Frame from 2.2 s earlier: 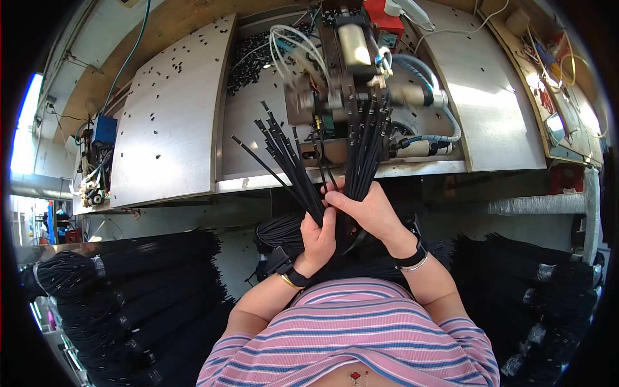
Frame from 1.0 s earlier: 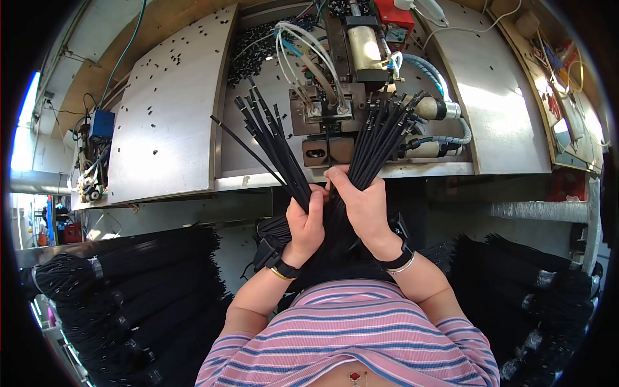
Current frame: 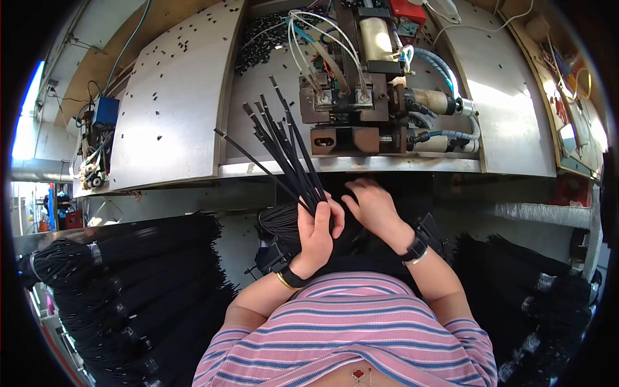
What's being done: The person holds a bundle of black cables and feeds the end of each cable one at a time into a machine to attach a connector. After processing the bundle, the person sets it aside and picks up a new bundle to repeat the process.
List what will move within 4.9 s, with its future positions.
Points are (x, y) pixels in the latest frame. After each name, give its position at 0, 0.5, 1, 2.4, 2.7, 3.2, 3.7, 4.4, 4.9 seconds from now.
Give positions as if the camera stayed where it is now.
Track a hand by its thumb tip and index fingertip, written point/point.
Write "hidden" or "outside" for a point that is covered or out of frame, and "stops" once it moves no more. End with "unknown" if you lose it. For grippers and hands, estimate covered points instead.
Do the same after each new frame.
bundle of black cables: (292, 164) (313, 174) (312, 172) (309, 158) (313, 157) (307, 160) (309, 158) (297, 147) (303, 149)
bundle of black cables: hidden hidden hidden (377, 155) (378, 153) (368, 154) (368, 157) (374, 152) (363, 148)
left hand: (318, 201)/(329, 199) (340, 213)/(345, 203) (339, 214)/(342, 205) (331, 200)/(335, 189) (333, 200)/(339, 193) (329, 202)/(336, 199) (327, 199)/(335, 195) (319, 191)/(325, 190) (323, 192)/(331, 190)
right hand: (348, 194)/(351, 178) (350, 191)/(345, 188) (348, 190)/(342, 196) (340, 173)/(334, 179) (338, 175)/(333, 178) (344, 172)/(338, 178) (334, 178)/(330, 179) (336, 162)/(328, 168) (329, 171)/(322, 174)

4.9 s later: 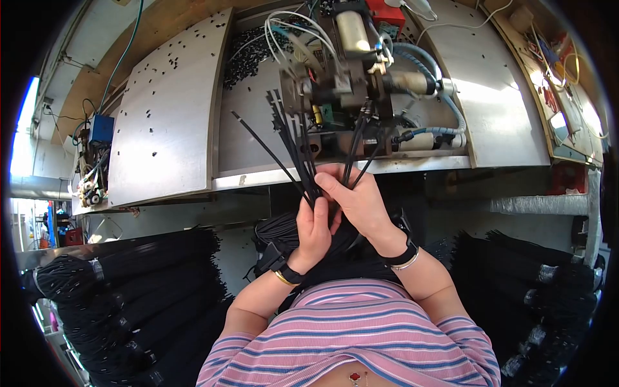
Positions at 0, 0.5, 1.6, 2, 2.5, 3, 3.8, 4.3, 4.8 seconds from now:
bundle of black cables: (299, 157) (308, 176) (305, 169) (297, 156) (309, 167) (307, 178) (307, 170) (298, 159) (309, 170)
bundle of black cables: (358, 153) (372, 164) (373, 165) (370, 151) (367, 162) (369, 164) (376, 166) (367, 154) (373, 166)
left hand: (321, 199)/(329, 196) (332, 219)/(337, 202) (327, 210)/(336, 199) (318, 199)/(326, 196) (329, 211)/(339, 203) (328, 219)/(338, 204) (330, 214)/(340, 207) (320, 203)/(331, 204) (330, 212)/(342, 209)
right hand: (326, 177)/(319, 181) (335, 193)/(330, 195) (337, 184)/(330, 185) (331, 169)/(323, 176) (333, 188)/(327, 192) (337, 192)/(329, 197) (339, 187)/(332, 190) (331, 174)/(324, 179) (339, 189)/(334, 193)

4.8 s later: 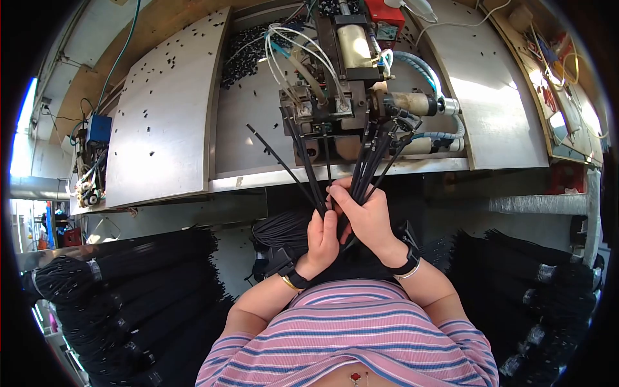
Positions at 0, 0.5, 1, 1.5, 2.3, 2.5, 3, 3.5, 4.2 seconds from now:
bundle of black cables: (307, 168) (295, 154) (307, 171) (299, 162) (309, 184) (302, 195) (295, 188) (309, 188) (307, 185)
bundle of black cables: (370, 164) (364, 150) (371, 164) (362, 150) (369, 170) (370, 174) (363, 162) (372, 167) (366, 163)
left hand: (328, 210)/(340, 207) (316, 197)/(327, 198) (329, 211)/(340, 204) (318, 201)/(330, 201) (334, 222)/(341, 221) (329, 226)/(337, 223) (322, 219)/(330, 215) (333, 220)/(341, 219) (331, 213)/(340, 202)
right hand: (337, 188)/(332, 191) (330, 169)/(324, 174) (335, 188)/(331, 189) (327, 170)/(321, 174) (339, 195)/(336, 198) (339, 198)/(336, 200) (331, 186)/(328, 191) (336, 192)/(330, 196) (327, 202)/(324, 202)

